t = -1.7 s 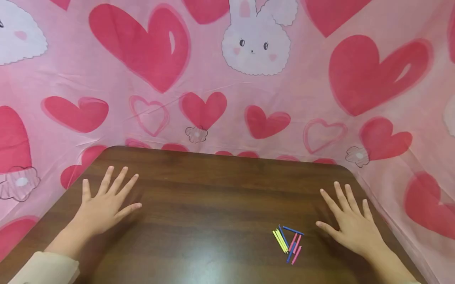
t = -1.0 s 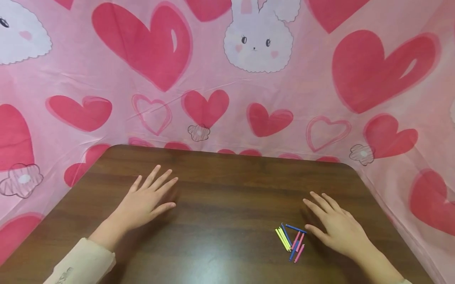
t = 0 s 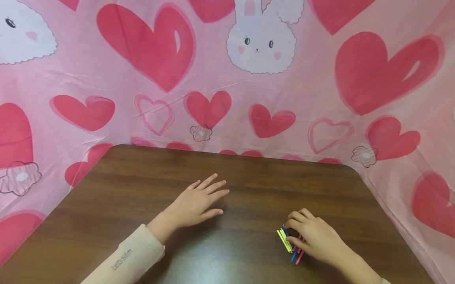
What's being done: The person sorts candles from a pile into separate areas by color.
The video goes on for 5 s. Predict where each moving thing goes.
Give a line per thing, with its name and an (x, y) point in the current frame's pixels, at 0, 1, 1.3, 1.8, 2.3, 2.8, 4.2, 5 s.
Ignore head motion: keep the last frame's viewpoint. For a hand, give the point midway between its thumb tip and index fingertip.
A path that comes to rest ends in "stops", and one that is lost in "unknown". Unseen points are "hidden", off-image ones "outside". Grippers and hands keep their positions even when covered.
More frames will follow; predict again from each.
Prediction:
yellow candle: (283, 241) (281, 240) (281, 241) (281, 242) (282, 244) (295, 241) (291, 200) (279, 193)
left hand: (225, 204) (246, 218) (252, 225) (262, 233) (270, 233) (277, 237) (279, 243) (278, 244)
right hand: (287, 239) (285, 253) (286, 254) (287, 254) (291, 249) (305, 247) (299, 205) (287, 197)

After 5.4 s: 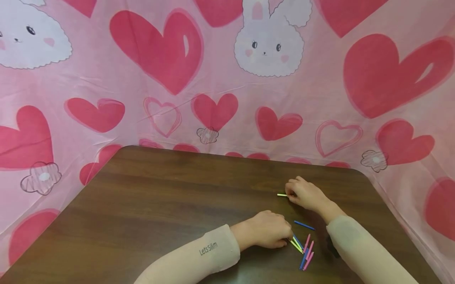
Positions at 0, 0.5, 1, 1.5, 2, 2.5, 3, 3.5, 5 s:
yellow candle: (296, 246) (296, 246) (296, 246) (296, 246) (296, 246) (293, 247) (292, 248) (285, 242) (284, 206)
left hand: (286, 247) (284, 245) (284, 242) (283, 243) (284, 244) (282, 240) (281, 244) (272, 240) (273, 208)
right hand: (291, 199) (296, 199) (313, 211) (319, 222) (316, 237) (312, 246) (309, 251) (308, 252) (303, 251)

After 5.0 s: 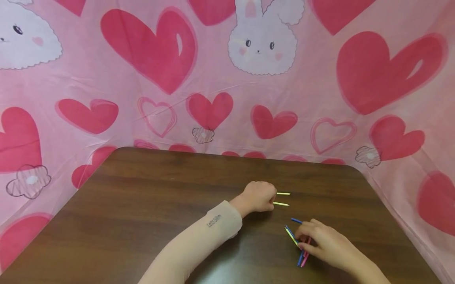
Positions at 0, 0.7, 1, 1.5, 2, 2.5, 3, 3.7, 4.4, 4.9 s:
yellow candle: (280, 204) (282, 194) stops
left hand: (270, 206) (273, 198) (273, 198) (275, 197) (273, 195) (271, 199) (270, 203) (272, 216) (276, 231) (282, 247)

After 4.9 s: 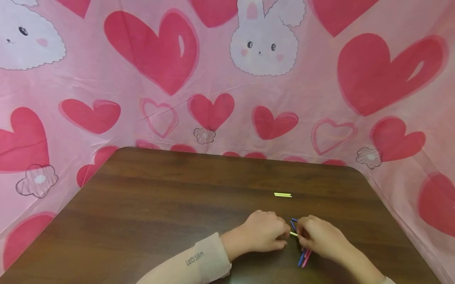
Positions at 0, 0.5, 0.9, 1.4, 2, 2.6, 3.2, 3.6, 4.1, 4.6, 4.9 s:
yellow candle: (294, 234) (295, 225) (296, 215) (292, 205) (285, 199) stops
blue candle: (294, 226) (294, 226) (294, 226) (294, 226) (294, 226) (294, 226) (294, 226) (294, 226) (294, 226) (296, 235) (293, 236)
left hand: (283, 246) (292, 256) (295, 257) (297, 258) (296, 257) (297, 258) (288, 234) (291, 233) stops
right hand: (303, 242) (305, 232) (306, 222) (301, 211) (293, 203) (293, 201) (314, 217) (316, 229) (315, 243) (310, 248) (310, 248)

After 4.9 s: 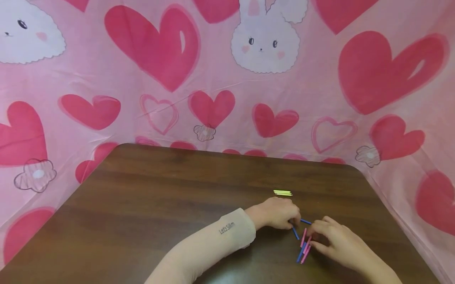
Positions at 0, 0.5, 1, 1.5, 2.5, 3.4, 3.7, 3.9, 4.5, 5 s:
blue candle: (295, 231) (293, 233) (290, 232) (290, 232) (276, 220) (249, 195) (243, 190) (242, 187) (250, 187) (252, 187)
left hand: (294, 230) (289, 227) (280, 226) (279, 227) (265, 218) (238, 195) (234, 191) (234, 187) (242, 188) (244, 188)
right hand: (310, 245) (310, 248) (306, 248) (305, 250) (305, 247) (304, 252) stops

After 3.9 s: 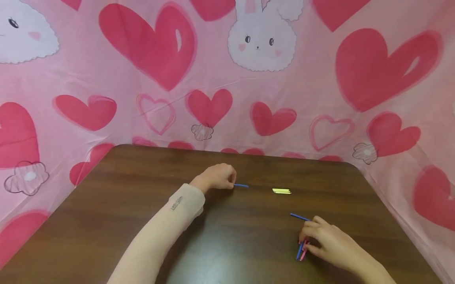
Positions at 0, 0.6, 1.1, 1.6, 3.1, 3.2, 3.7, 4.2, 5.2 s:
blue candle: (241, 185) (249, 186) stops
blue candle: (300, 251) (300, 251) (300, 251) (299, 252) (296, 241) (297, 238) (303, 224) (297, 208) (274, 191)
left hand: (232, 187) (241, 187) (243, 187) (240, 186) (262, 205) (263, 206) (271, 217) (282, 229) (293, 249)
right hand: (303, 250) (302, 249) (303, 250) (301, 257) (303, 246) (304, 243) (310, 229) (303, 213) (279, 195)

